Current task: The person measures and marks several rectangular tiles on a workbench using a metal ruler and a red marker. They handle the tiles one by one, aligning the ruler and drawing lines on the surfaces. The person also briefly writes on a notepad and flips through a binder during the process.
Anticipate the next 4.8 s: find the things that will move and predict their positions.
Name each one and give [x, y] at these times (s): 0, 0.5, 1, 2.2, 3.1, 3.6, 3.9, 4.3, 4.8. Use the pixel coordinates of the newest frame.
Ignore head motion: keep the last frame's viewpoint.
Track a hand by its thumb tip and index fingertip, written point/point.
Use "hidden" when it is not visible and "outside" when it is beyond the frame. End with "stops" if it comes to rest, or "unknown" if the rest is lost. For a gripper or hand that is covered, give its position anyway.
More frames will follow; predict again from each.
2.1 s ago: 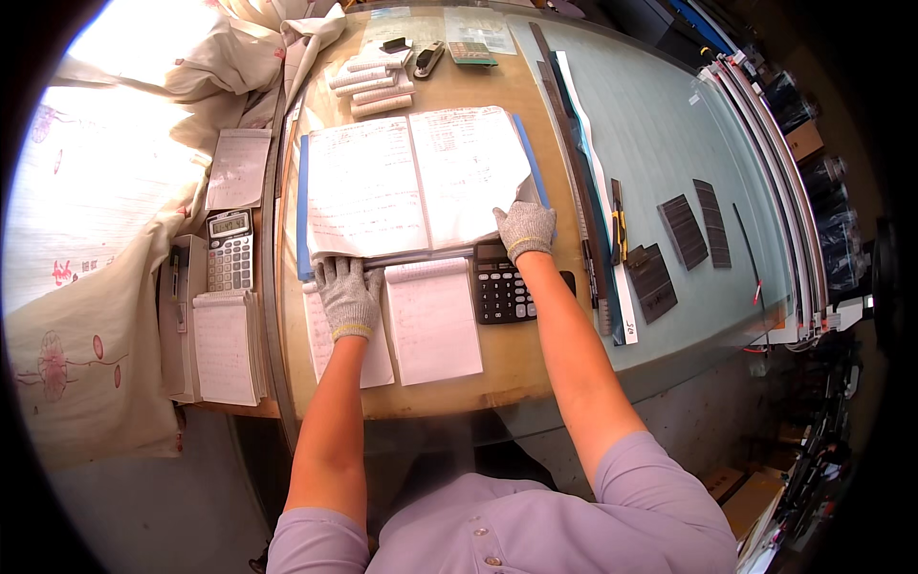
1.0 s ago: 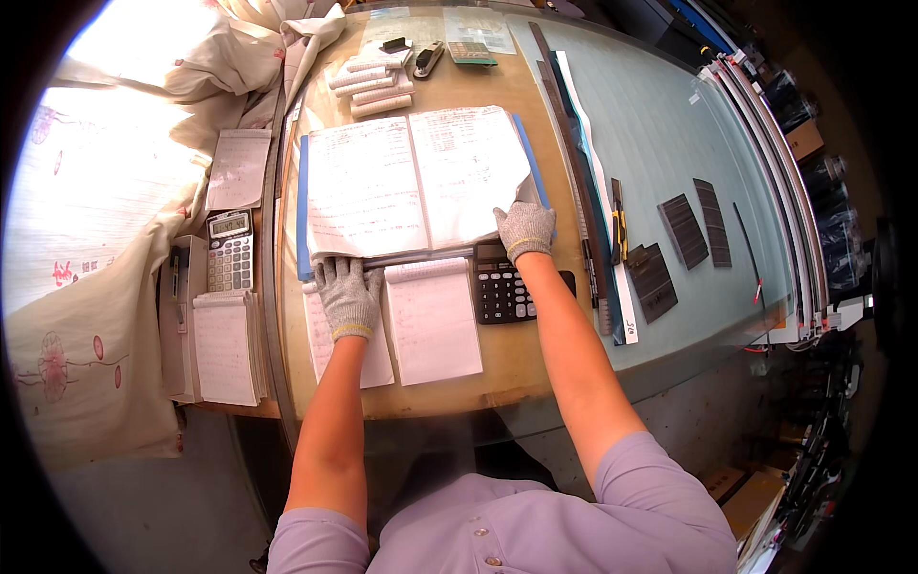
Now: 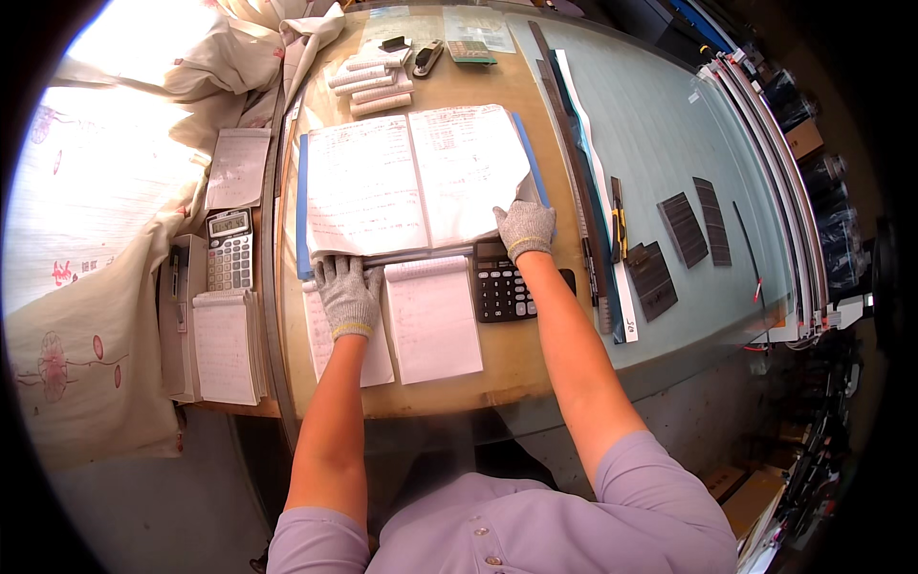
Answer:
blue binder with handwritten pages: [419, 182] [419, 182] [417, 181] [442, 166] [453, 171] stops
long metal ruler: [755, 267] [755, 267] [755, 267] [755, 267] [755, 267] [748, 260] [745, 267] [743, 286] [752, 290]
red and white marker: [757, 290] [757, 290] [757, 290] [757, 290] [757, 290] [752, 278] [769, 329] [757, 357] [768, 321]
gray-brown striped rectangular tile: [683, 231] [683, 231] [683, 231] [683, 231] [683, 231] [680, 231] [673, 236] [726, 261] [720, 305]
left hand: [377, 268]/[353, 249] [377, 268]/[354, 251] [377, 269]/[354, 252] [481, 213]/[471, 196] [671, 280]/[676, 251] [665, 262]/[666, 243] [660, 266]/[657, 251] [708, 283]/[713, 276] [708, 320]/[705, 298]
right hand: [495, 208]/[516, 223] [494, 209]/[517, 223] [533, 214]/[545, 214] [560, 381]/[566, 387] [740, 309]/[745, 306] [742, 292]/[747, 279] [757, 322]/[764, 324] [751, 356]/[755, 351] [757, 321]/[758, 307]

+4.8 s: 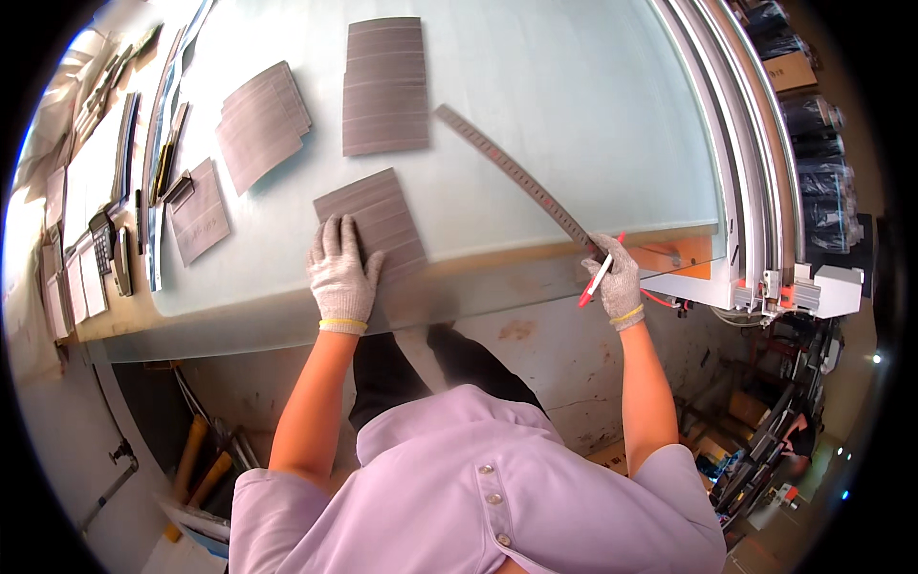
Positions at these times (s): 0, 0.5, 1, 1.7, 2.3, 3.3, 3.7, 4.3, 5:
long metal ruler: [545, 199] [508, 223] [497, 218] [494, 217] [477, 207] [491, 207] [496, 207] [488, 266] [491, 248]
red and white marker: [600, 273] [558, 233] [555, 224] [549, 223] [423, 215] [419, 216] [476, 210] [536, 308] [553, 260]
gray-brown striped rectangular tile: [372, 230] [393, 251] [392, 252] [393, 253] [393, 253] [393, 253] [393, 253] [387, 229] [384, 208]
left hand: [379, 256]/[348, 217] [399, 285]/[376, 237] [401, 287]/[379, 240] unknown
right hand: [584, 266]/[590, 238] [552, 239]/[550, 215] [551, 234]/[549, 210] [550, 219]/[559, 200] [400, 213]/[403, 205] [396, 216]/[401, 212] [459, 195]/[462, 182] [535, 309]/[535, 280] [546, 260]/[544, 237]

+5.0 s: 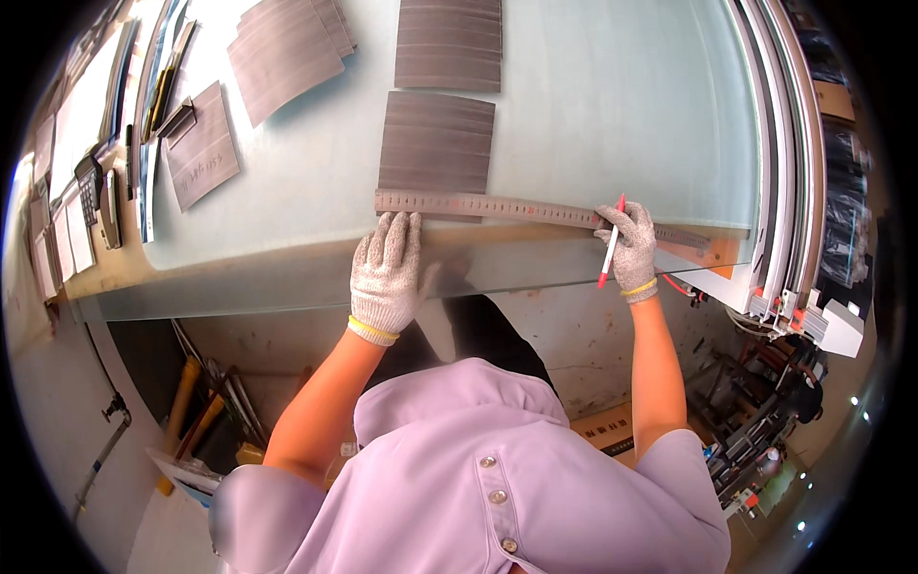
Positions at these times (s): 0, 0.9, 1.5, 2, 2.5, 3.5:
long metal ruler: [545, 214] [548, 217] [541, 216] [542, 215] [548, 217] [649, 139]
red and white marker: [612, 241] [612, 249] [474, 250] [473, 248] [509, 250] [644, 245]
left hand: [429, 265]/[415, 215] [427, 264]/[411, 214] [427, 263]/[412, 217] [427, 262]/[412, 216] [425, 263]/[412, 215] [400, 225]/[418, 196]
right hand: [597, 235]/[600, 212] [596, 233]/[606, 212] [437, 231]/[446, 227] [437, 230]/[446, 230] [479, 226]/[484, 221] [636, 229]/[653, 213]

